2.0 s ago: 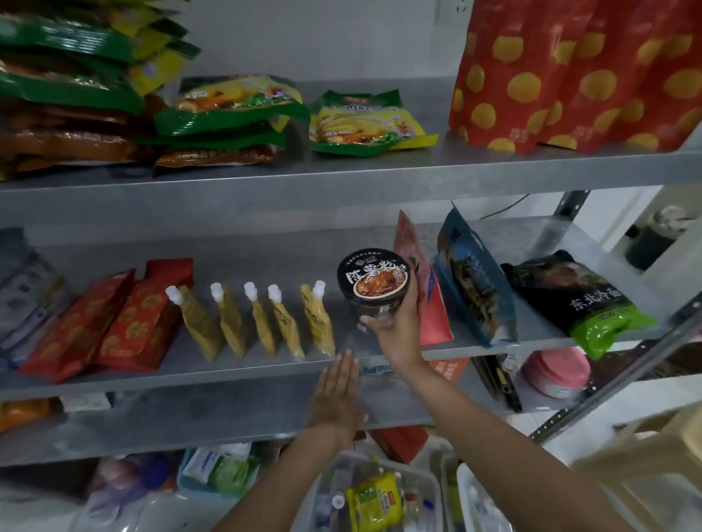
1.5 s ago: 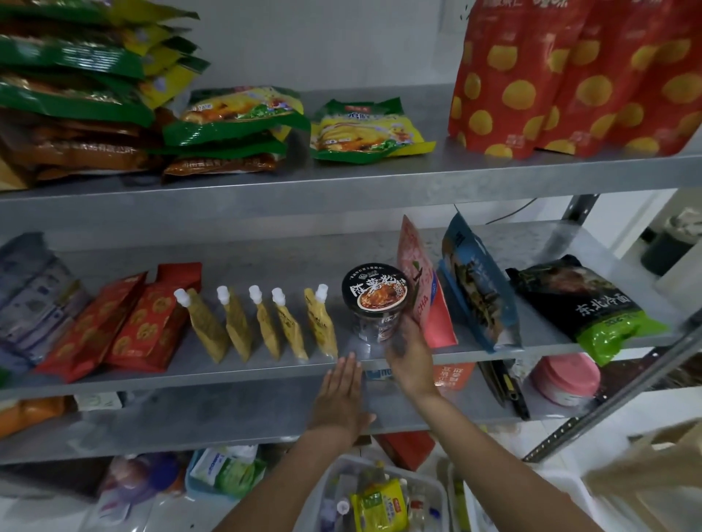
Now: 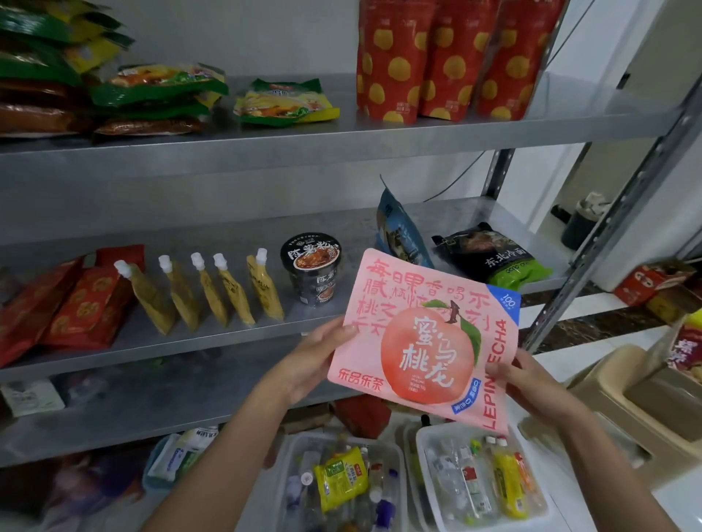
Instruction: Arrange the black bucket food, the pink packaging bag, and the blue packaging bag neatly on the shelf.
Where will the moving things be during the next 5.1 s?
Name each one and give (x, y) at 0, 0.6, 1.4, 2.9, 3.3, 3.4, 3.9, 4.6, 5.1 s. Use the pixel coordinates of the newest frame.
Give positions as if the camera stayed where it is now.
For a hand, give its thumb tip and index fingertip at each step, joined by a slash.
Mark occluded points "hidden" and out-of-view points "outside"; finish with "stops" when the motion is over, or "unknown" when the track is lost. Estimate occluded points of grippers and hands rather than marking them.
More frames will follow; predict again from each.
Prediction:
pink peach tea bag: (426, 338) (388, 358) (386, 337) (387, 348) (381, 341) (379, 341) (367, 347) (358, 343) (365, 347)
left hand: (362, 330)/(368, 324) (345, 369)/(341, 342) (337, 332)/(314, 301) (371, 350)/(363, 358) (315, 318)/(323, 329) (305, 319)/(335, 337) (304, 328)/(317, 341) (300, 310)/(318, 331) (306, 303)/(335, 324)
right hand: (489, 378)/(470, 354) (434, 397)/(426, 354) (412, 359)/(430, 331) (421, 331)/(419, 361) (449, 329)/(434, 349) (441, 330)/(431, 349) (435, 324)/(430, 334) (432, 331)/(412, 355) (436, 335)/(423, 360)

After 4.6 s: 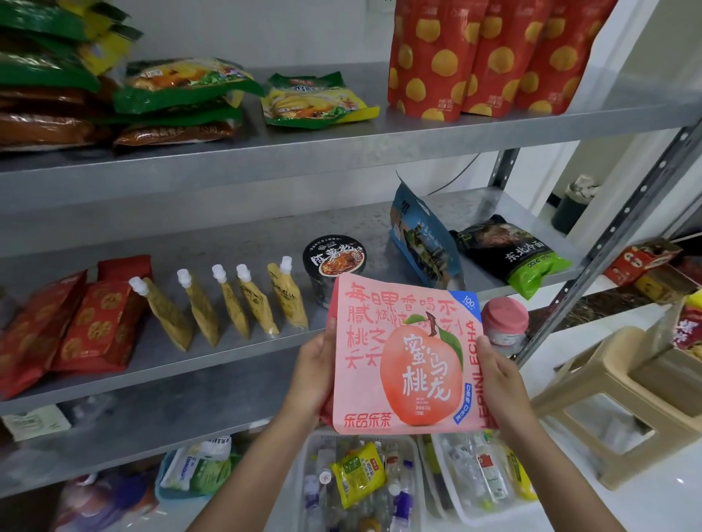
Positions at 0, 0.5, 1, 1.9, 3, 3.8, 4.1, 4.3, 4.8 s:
pink peach tea bag: (408, 356) (417, 361) (419, 373) (441, 361) (417, 354) (424, 345) (441, 343) (429, 333) (443, 320)
left hand: (342, 324)/(361, 345) (353, 319)/(380, 337) (388, 332)/(399, 377) (366, 356)/(382, 368) (374, 363)/(348, 341) (380, 353)/(353, 332) (394, 370)/(377, 326) (393, 369)/(376, 321) (427, 399)/(414, 322)
right hand: (478, 338)/(456, 362) (481, 341)/(466, 366) (408, 363)/(449, 382) (513, 370)/(509, 373) (461, 384)/(468, 348) (467, 378)/(473, 342) (497, 382)/(485, 339) (469, 347)/(479, 323) (438, 349)/(467, 276)

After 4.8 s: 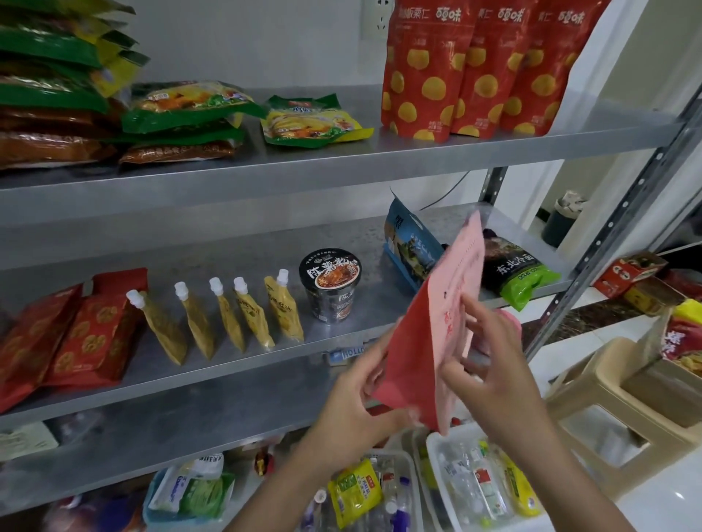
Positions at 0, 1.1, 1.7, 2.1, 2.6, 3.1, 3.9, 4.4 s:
pink peach tea bag: (435, 329) (416, 302) (375, 256) (379, 261) stops
blue black-fungus bag: (410, 243) (410, 243) (410, 243) (410, 243) (413, 221) (468, 254) (592, 299) (647, 334)
left hand: (422, 408)/(409, 333) (359, 314)/(353, 259) (342, 301)/(341, 257) (341, 301)/(341, 257) (340, 306)/(344, 260) (342, 309)/(345, 261) (417, 346)/(400, 311) (407, 369)/(382, 330)
right hand: (432, 358)/(458, 287) (434, 338)/(435, 325) (379, 288)/(389, 264) (416, 313)/(438, 292) (427, 290)/(436, 281) (476, 317)/(481, 313) (532, 379)/(516, 363) (519, 380)/(500, 348)

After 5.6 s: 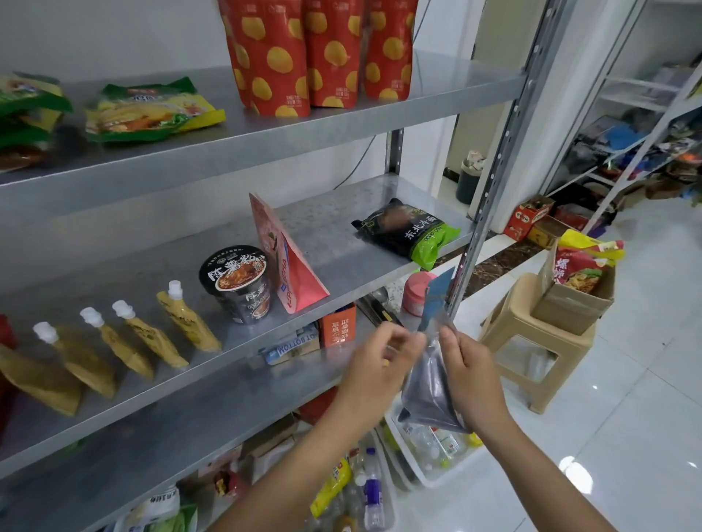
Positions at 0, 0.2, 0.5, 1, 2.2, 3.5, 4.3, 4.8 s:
blue black-fungus bag: (431, 356) (435, 361) (434, 361) (400, 329) (382, 320) (473, 336) (466, 279) (367, 221)
left hand: (429, 339)/(417, 347) (425, 335)/(411, 350) (421, 331)/(428, 355) (352, 304)/(371, 302) (316, 356)/(306, 315) (453, 344)/(451, 335) (485, 323)/(459, 305) (325, 343)/(282, 317)
right hand: (442, 327)/(441, 362) (450, 327)/(444, 362) (450, 322)/(449, 358) (439, 330)/(457, 313) (477, 304)/(449, 326) (484, 317)/(491, 339) (501, 272)/(491, 282) (393, 220)/(385, 235)

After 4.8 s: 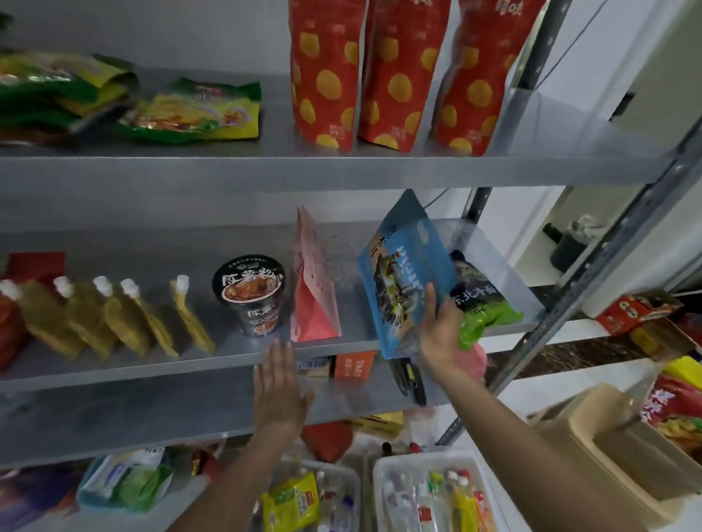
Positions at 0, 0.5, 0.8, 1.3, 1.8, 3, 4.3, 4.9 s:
blue black-fungus bag: (405, 274) (366, 270) stops
black and green noodle packet: (478, 298) (478, 298) (478, 298) (478, 298) (472, 296) (496, 359) (520, 325) (593, 336)
left hand: (316, 387)/(283, 342) (314, 386)/(283, 340) (322, 384)/(291, 342) (454, 348)/(432, 303) (442, 366)/(416, 315) (477, 385)/(469, 358) (541, 393)/(506, 331) (551, 363)/(544, 340)
right hand: (429, 285)/(417, 298) (379, 297)/(381, 267) (407, 304)/(427, 266) (496, 287)/(508, 293) (472, 302)/(482, 310) (523, 415)/(492, 369) (490, 407)/(528, 330) (573, 375)/(580, 352)

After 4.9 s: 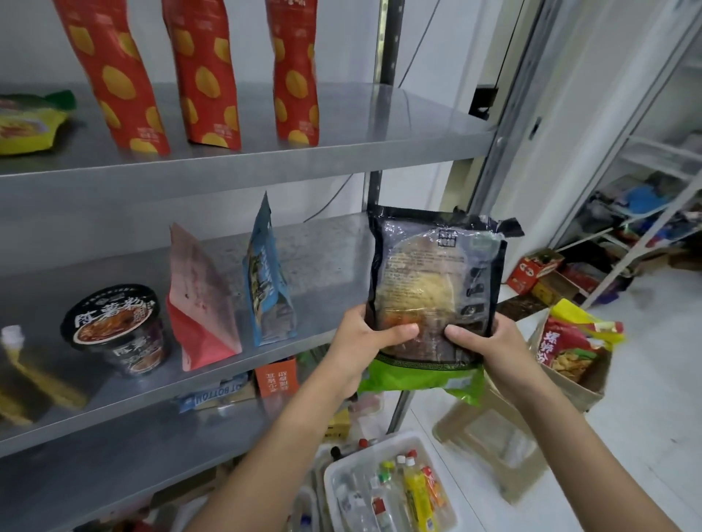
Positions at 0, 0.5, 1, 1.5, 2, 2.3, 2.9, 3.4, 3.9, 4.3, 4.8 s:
black and green noodle packet: (433, 298) (451, 316) (464, 333) (496, 311) (484, 338) (489, 334) (638, 375) outside outside outside (672, 309)
left hand: (416, 332)/(409, 311) (437, 352)/(422, 325) (439, 349)/(423, 314) (518, 364)/(442, 283) (455, 367)/(444, 328) (471, 375)/(455, 332) (557, 405)/(521, 340) (689, 442)/(688, 406) (676, 393)/(647, 358) (665, 360)/(648, 339) (634, 319)/(641, 311)
right hand: (436, 338)/(443, 315) (453, 352)/(456, 333) (466, 360)/(470, 339) (520, 332)/(472, 336) (482, 397)/(474, 333) (478, 394)/(491, 341) (572, 433)/(613, 398) outside outside (616, 373)/(618, 371) (645, 353)/(660, 330)

